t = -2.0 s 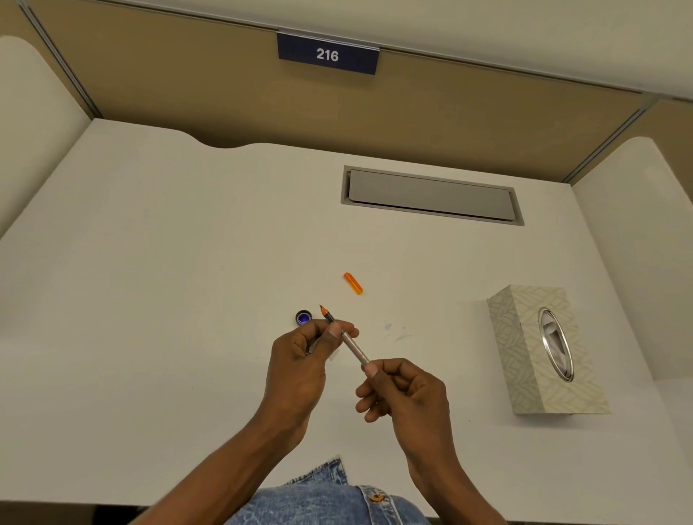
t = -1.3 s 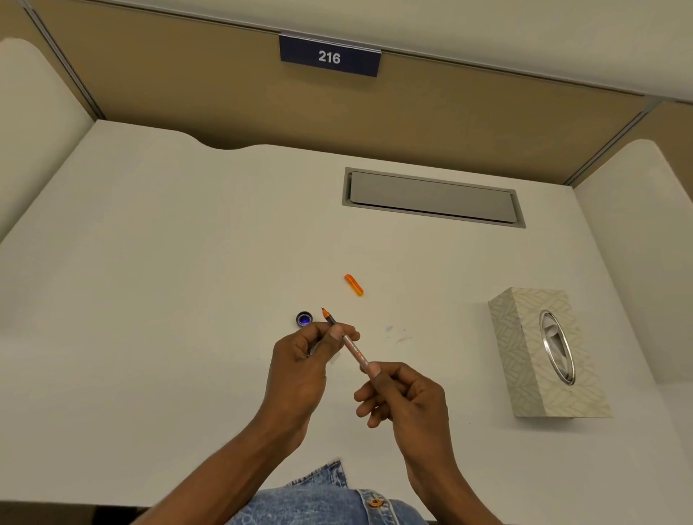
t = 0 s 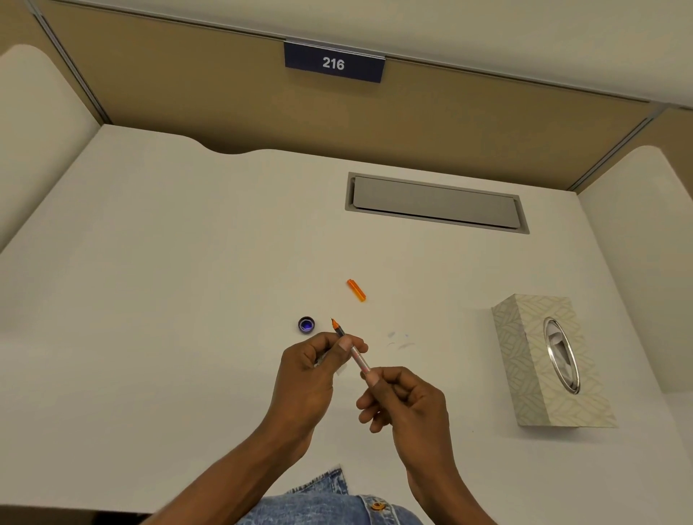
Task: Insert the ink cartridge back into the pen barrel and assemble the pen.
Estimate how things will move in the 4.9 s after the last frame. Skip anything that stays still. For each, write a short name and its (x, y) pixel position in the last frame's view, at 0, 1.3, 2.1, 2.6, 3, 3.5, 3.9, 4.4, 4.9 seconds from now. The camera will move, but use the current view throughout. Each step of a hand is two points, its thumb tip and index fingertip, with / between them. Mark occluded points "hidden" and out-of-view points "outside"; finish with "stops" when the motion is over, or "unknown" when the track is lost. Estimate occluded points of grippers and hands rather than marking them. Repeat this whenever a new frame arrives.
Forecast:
left hand: (344, 338)/(362, 343) (346, 338)/(363, 344) (347, 338)/(365, 345) (348, 340)/(366, 347) (348, 338)/(366, 347) (351, 339)/(369, 348) (349, 338)/(369, 347) (352, 342)/(370, 352) (362, 343)/(368, 353)
right hand: (373, 374)/(364, 376) (375, 372)/(360, 380) (365, 377)/(364, 379) (364, 377)/(364, 377) (364, 374)/(361, 376) (367, 372)/(358, 379) (367, 372)/(353, 375) (370, 374)/(351, 381) (357, 381)/(376, 370)

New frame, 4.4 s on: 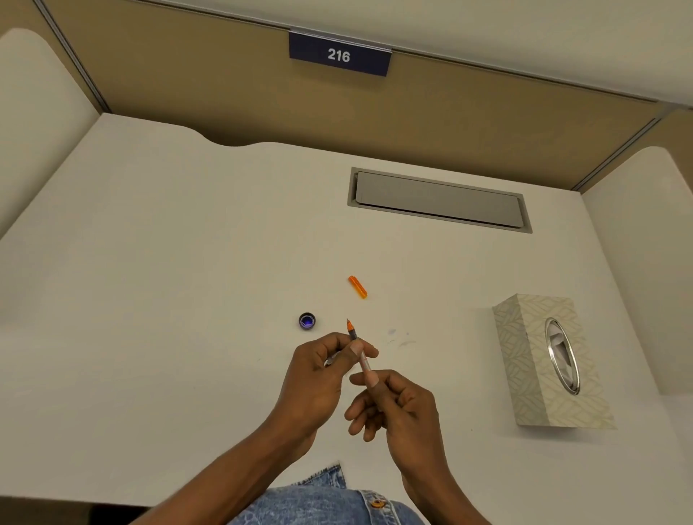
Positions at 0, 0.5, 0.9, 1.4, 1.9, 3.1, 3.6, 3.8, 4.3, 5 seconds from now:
clear fountain pen with orange tip: (362, 356) (364, 358) (373, 355) (392, 356) (424, 344) (414, 346) (413, 346) (413, 345) (411, 345) (412, 352)
small white paper towel: hidden hidden hidden (356, 371) (356, 371) (356, 371) (356, 371) (356, 371) (356, 371) (376, 397)
left hand: (354, 340)/(372, 350) (364, 341)/(370, 351) (375, 347)/(379, 358) (380, 348)/(388, 352) (360, 443)/(364, 416) (315, 448)/(346, 426) (317, 449)/(347, 428) (317, 451)/(347, 430) (321, 457)/(351, 430) (375, 394)/(392, 390)
right hand: (372, 372)/(352, 379) (358, 380)/(377, 369) (369, 374)/(383, 369) (389, 370)/(398, 369) (423, 350)/(429, 357) (411, 351)/(417, 354) (411, 351)/(418, 353) (410, 350)/(418, 353) (409, 349)/(420, 352) (397, 388)/(398, 375)

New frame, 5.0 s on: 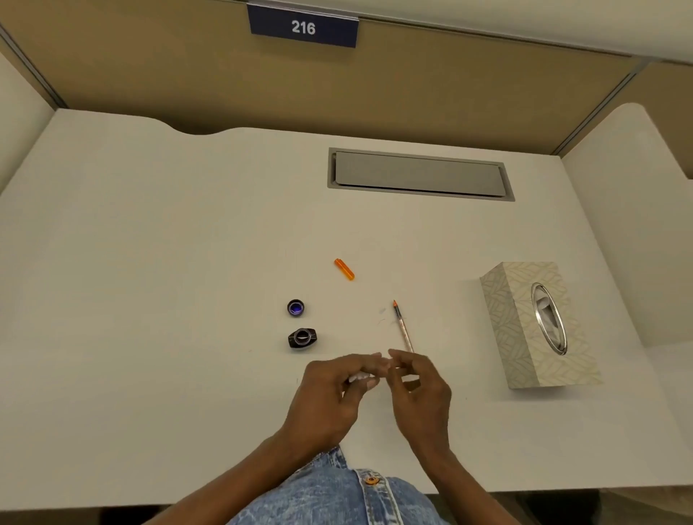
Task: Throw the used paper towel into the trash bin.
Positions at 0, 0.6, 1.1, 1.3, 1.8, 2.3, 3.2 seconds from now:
small white paper towel: (366, 376) (260, 396) (163, 453) (138, 499) outside outside outside
left hand: (368, 373)/(384, 367) (294, 390)/(313, 352) (251, 438)/(258, 388) (248, 456)/(246, 410) outside outside outside
right hand: (390, 365)/(390, 353) (310, 386)/(312, 376) (252, 428)/(258, 405) (241, 445)/(244, 425) outside outside outside

